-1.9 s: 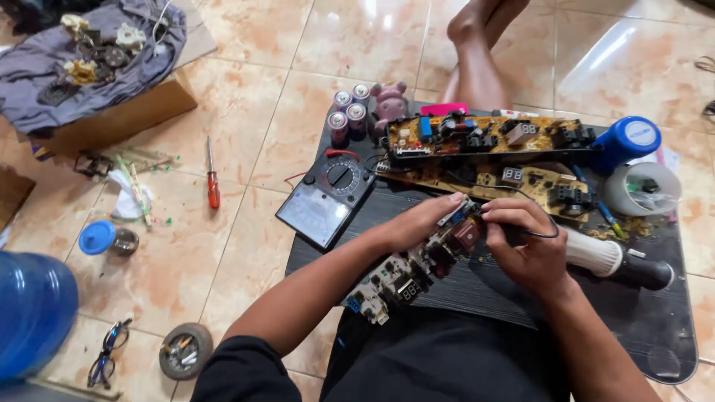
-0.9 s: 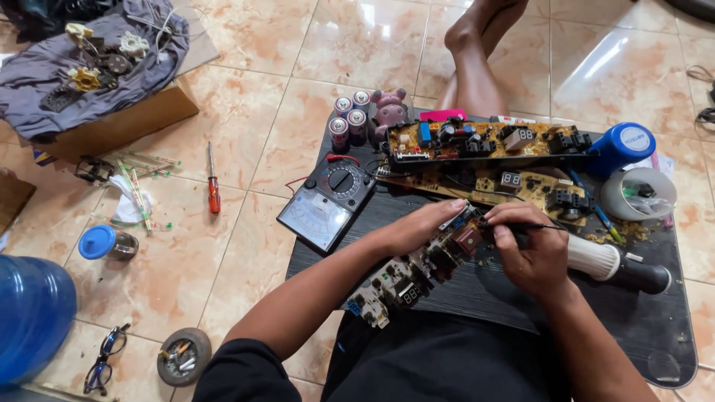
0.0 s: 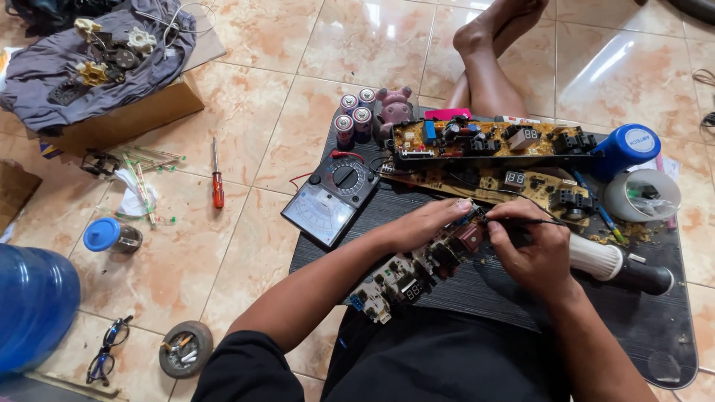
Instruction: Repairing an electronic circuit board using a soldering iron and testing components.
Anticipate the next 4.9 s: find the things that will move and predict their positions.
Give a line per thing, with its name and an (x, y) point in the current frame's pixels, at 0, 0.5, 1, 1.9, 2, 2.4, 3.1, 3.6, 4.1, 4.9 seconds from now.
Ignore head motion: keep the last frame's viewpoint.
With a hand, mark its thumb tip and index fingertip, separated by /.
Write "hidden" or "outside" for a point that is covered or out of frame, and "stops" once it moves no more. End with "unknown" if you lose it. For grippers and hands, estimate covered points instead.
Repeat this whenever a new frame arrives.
black multimeter test probe: (515, 221) (513, 221) (521, 221) (506, 232) (506, 233) (510, 232) (510, 225) (513, 227) (503, 220) (488, 205)
left hand: (465, 203)/(473, 206) (470, 214)/(482, 216) (462, 197)/(476, 212) (470, 196)/(476, 200) (470, 197)/(475, 198) (461, 199)/(478, 203) (467, 207)/(479, 207) (466, 202)/(481, 208) (470, 232)/(474, 203) (470, 243)/(477, 219)
right hand: (490, 220)/(491, 218) (484, 218)/(487, 218) (490, 217)/(493, 216) (480, 219)/(482, 218) (481, 220)/(482, 219) (484, 218)/(486, 216) (482, 215)/(484, 211) (485, 216)/(488, 212) (480, 214)/(480, 212) (473, 214)/(480, 216)

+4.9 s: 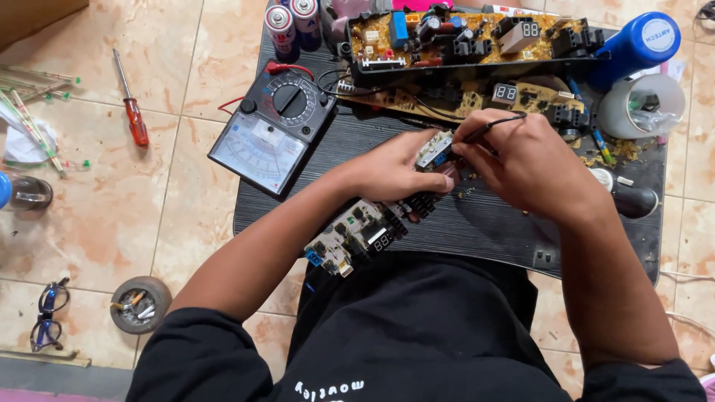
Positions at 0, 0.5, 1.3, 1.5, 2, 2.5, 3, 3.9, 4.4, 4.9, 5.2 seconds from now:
black multimeter test probe: (475, 135) (472, 130) (466, 123) (465, 119) (514, 176) (490, 186) (479, 151) (469, 133) (468, 129) (480, 128) (514, 159)
left hand: (451, 183)/(458, 151) (451, 183)/(456, 152) (454, 181)/(458, 152) (457, 183)/(457, 164) (451, 185)/(468, 153) (452, 179)/(458, 155) (452, 177)/(446, 125) (451, 180)/(456, 157) (451, 178)/(461, 154) (457, 181)/(460, 153) (454, 175)/(453, 163)
right hand: (456, 148)/(464, 150) (452, 145)/(466, 152) (454, 142)/(465, 144) (455, 144)/(468, 142) (472, 169)/(485, 160) (464, 163)/(460, 159) (455, 145)/(458, 147) (454, 142)/(473, 154) (455, 141)/(485, 156) (459, 146)/(476, 156) (480, 159)/(482, 150)

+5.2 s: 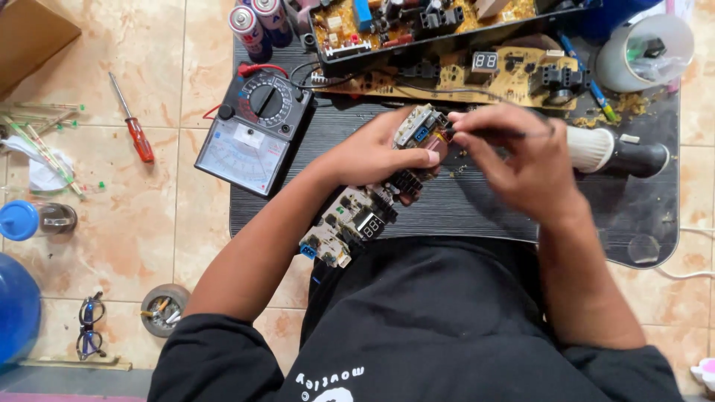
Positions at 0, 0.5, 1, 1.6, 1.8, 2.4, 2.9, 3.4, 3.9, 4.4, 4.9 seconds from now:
black multimeter test probe: (492, 133) (475, 153) (471, 140) (462, 120) (462, 115) (480, 140) (469, 133) (460, 121) (486, 147) (476, 141) (475, 146)
left hand: (436, 157)/(436, 145) (431, 155)/(439, 133) (437, 150)/(443, 123) (433, 157)/(439, 131) (434, 155)/(441, 130) (437, 164)/(444, 126) (433, 165)/(436, 131) stops
right hand: (456, 138)/(458, 128) (446, 140)/(446, 138) (439, 132)/(443, 131) (444, 127)/(443, 123) (448, 129)/(447, 125) (447, 134)/(449, 128) (444, 132)/(447, 131) (444, 137)/(445, 131) (450, 143)/(454, 136) stops

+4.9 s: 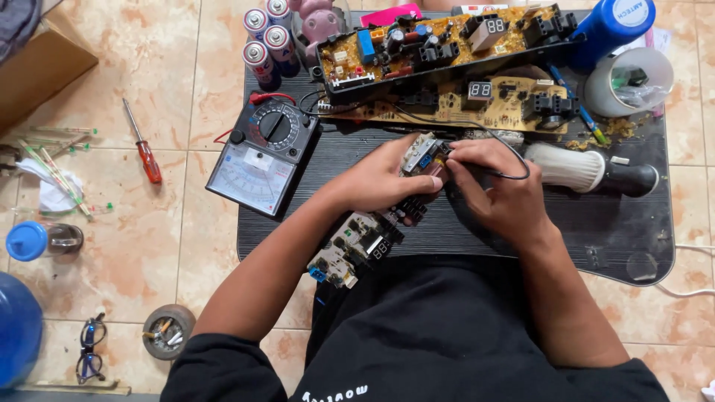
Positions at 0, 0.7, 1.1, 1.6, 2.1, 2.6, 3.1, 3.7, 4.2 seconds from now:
black multimeter test probe: (475, 168) (496, 162) (502, 157) (482, 164) (508, 149) (533, 153) (511, 159) (512, 161) (510, 167)
left hand: (433, 173)/(440, 154) (438, 182)/(445, 155) (437, 186)/(442, 160) (436, 182)/(442, 147) (440, 188)/(449, 157) (429, 189)/(445, 155) (439, 193)/(452, 163) (439, 197)/(451, 167) (437, 191)/(450, 164)
right hand: (448, 161)/(453, 159) (466, 152)/(470, 153) (474, 146)/(478, 145) (458, 154)/(460, 152) (485, 137)/(485, 141) (508, 139)/(505, 139) (476, 152)/(477, 150) (476, 148)/(477, 147) (476, 157)/(475, 153)

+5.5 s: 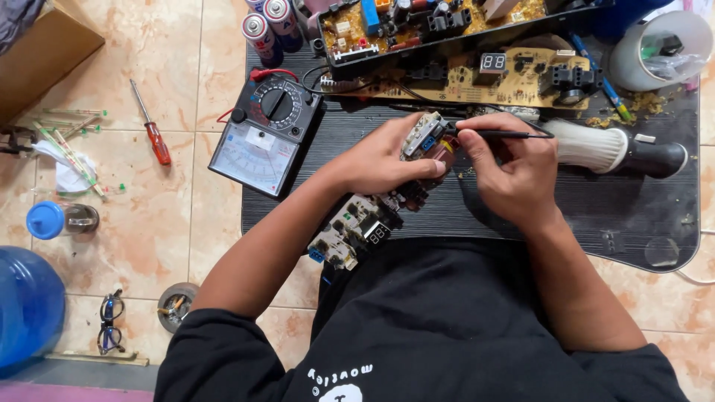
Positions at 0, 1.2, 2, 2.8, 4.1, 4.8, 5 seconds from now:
black multimeter test probe: (493, 133) (518, 140) (506, 133) (489, 145) (496, 146) (486, 160) (482, 165)
left hand: (438, 171)/(447, 134) (441, 159)/(451, 137) (438, 169)/(450, 135) (438, 169)/(447, 130) (427, 172)/(432, 131) (438, 182)/(451, 132) (450, 168)/(449, 123)
right hand: (465, 128)/(461, 129) (486, 126)/(486, 122) (477, 128)/(473, 131) (461, 139)/(465, 136) (469, 143)/(466, 145) (454, 153)/(455, 146) (449, 154)/(449, 150)

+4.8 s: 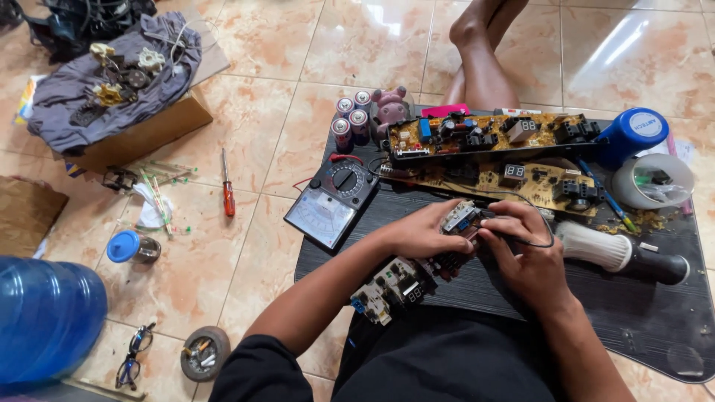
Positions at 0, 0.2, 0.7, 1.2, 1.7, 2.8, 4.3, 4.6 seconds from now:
black multimeter test probe: (509, 237) (506, 241) (504, 239) (535, 219) (517, 229) (510, 231) (521, 235) (520, 235)
right hand: (484, 228)/(485, 223) (480, 229)/(480, 227) (478, 227)/(481, 226) (506, 208)/(509, 212) (488, 222)/(491, 222) (487, 221)/(490, 222) (494, 221)/(496, 219) (493, 221)/(493, 216)

